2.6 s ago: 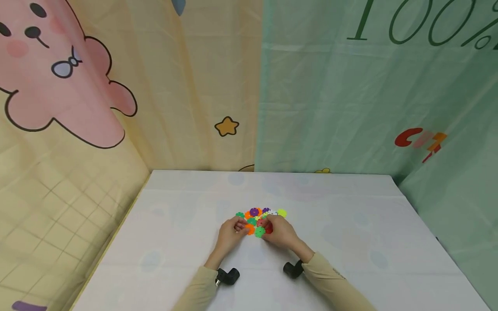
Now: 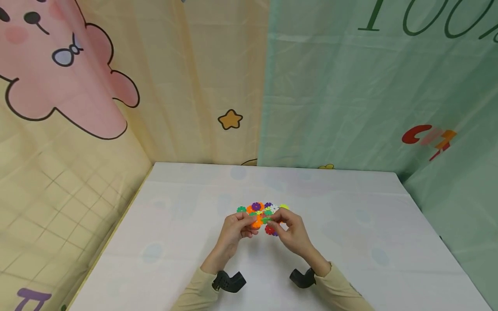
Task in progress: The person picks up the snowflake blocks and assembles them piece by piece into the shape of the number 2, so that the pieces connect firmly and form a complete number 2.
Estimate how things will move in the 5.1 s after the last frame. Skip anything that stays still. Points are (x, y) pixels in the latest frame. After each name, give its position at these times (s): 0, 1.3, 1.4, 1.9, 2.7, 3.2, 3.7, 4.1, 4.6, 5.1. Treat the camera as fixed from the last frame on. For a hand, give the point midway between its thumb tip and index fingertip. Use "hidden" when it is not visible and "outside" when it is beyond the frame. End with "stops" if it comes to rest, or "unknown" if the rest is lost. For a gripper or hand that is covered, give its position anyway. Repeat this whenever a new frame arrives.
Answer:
orange snowflake block: (257, 223) (248, 216) (246, 217) hidden hidden hidden (246, 219) (244, 223) stops
light green snowflake block: (266, 219) (260, 216) (258, 216) (255, 215) (256, 215) (256, 216) (258, 217) (258, 222) (260, 225) (254, 222)
red snowflake block: (269, 230) (269, 230) (269, 230) (265, 227) (268, 225) (263, 218) (265, 222) (265, 226) (266, 228) (264, 223)

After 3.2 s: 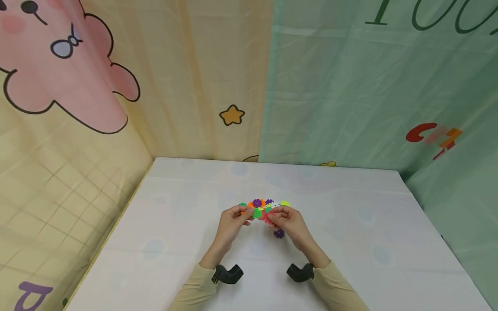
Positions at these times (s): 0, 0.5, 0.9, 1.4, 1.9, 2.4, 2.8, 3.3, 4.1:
light green snowflake block: (258, 213) (260, 215) (259, 220) (262, 223) (256, 220) (252, 214) stops
red snowflake block: (265, 216) (268, 220) (268, 224) (268, 227) (266, 221) (261, 214) stops
purple snowflake block: (279, 233) (279, 233) (279, 233) (279, 233) (279, 233) (277, 231) (277, 232) (271, 220) (270, 219)
left hand: (252, 213) (256, 218) (257, 223) (258, 227) (259, 223) (255, 216) (256, 214) (258, 216) (260, 217)
right hand: (268, 217) (268, 218) (268, 222) (268, 224) (265, 218) (277, 234) (279, 236) (273, 225) (271, 224)

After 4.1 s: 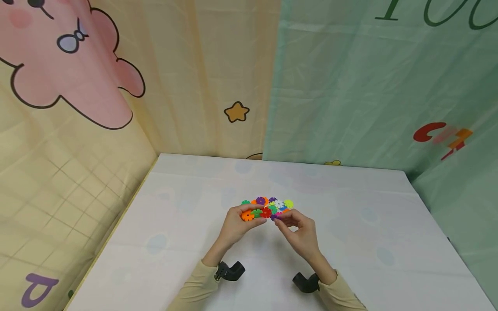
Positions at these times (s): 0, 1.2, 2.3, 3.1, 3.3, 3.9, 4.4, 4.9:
purple snowflake block: (275, 218) (275, 220) (275, 215) (270, 213) (269, 213) (272, 213) (272, 214) (267, 209)
right hand: (275, 223) (275, 226) (274, 221) (271, 219) (271, 219) (274, 216) (273, 217) (281, 211)

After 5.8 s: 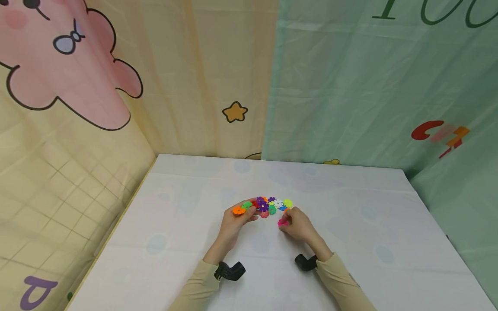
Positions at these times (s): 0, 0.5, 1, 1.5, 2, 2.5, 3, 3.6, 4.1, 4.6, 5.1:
light green snowflake block: (247, 205) (247, 205) (250, 208) (252, 209) (253, 210) (251, 210) (250, 213) (252, 215) (247, 214) (248, 213) (245, 209)
red snowflake block: (255, 204) (255, 204) (259, 207) (260, 208) (261, 210) (259, 210) (257, 215) (260, 216) (255, 211) (257, 212) (253, 208)
purple snowflake block: (263, 206) (263, 206) (267, 209) (269, 211) (269, 213) (268, 215) (266, 217) (269, 217) (264, 214) (265, 215) (261, 211)
pink snowflake block: (282, 223) (285, 225) (279, 214) (277, 217) (278, 218) (276, 220) (274, 223) (277, 222) (274, 217) (273, 220) (268, 216)
left hand: (254, 206) (253, 205) (258, 208) (260, 209) (260, 211) (262, 212) (260, 218) (262, 218) (259, 211) (261, 212) (258, 208)
right hand: (280, 227) (281, 227) (279, 213) (277, 215) (277, 214) (273, 216) (273, 219) (276, 218) (277, 212) (284, 216) (289, 215)

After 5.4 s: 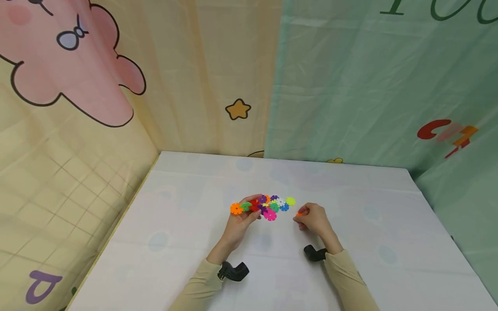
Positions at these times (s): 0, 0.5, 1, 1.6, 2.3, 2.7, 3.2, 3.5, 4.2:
dark orange snowflake block: (299, 215) (304, 221) (283, 216) (277, 219) (274, 219) (273, 219) (274, 219) (274, 220) (269, 224)
right hand: (296, 218) (303, 224) (280, 221) (275, 226) (272, 226) (270, 224) stops

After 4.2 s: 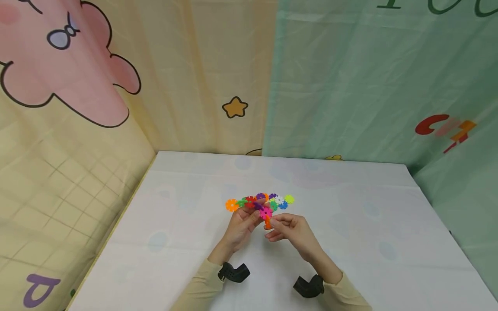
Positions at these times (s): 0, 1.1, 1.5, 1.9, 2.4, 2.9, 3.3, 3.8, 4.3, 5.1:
orange snowflake block: (232, 205) (251, 178) (253, 177) (253, 174) (250, 177) (250, 178) (250, 178) (251, 177) (251, 177) (258, 169)
light green snowflake block: (241, 203) (260, 178) (262, 177) (262, 176) (259, 178) (260, 179) (260, 179) (261, 178) (261, 177) (267, 173)
red snowflake block: (250, 202) (269, 179) (270, 178) (270, 178) (268, 180) (268, 181) (268, 181) (270, 179) (270, 179) (275, 176)
purple snowflake block: (258, 206) (274, 184) (277, 183) (277, 183) (274, 185) (275, 186) (275, 186) (276, 185) stops
pink snowflake block: (265, 213) (279, 190) (282, 190) (282, 189) (281, 193) stops
dark orange snowflake block: (268, 223) (279, 201) (283, 199) (285, 198) (284, 202) stops
teal green snowflake block: hidden (256, 207) (257, 211) (270, 209) (280, 213) stops
left hand: (262, 207) (254, 207) (253, 211) (265, 210) (277, 214) (277, 215) (277, 215) (277, 214) (279, 218) (280, 219)
right hand: (266, 224) (278, 198) (280, 196) (282, 195) (282, 198) stops

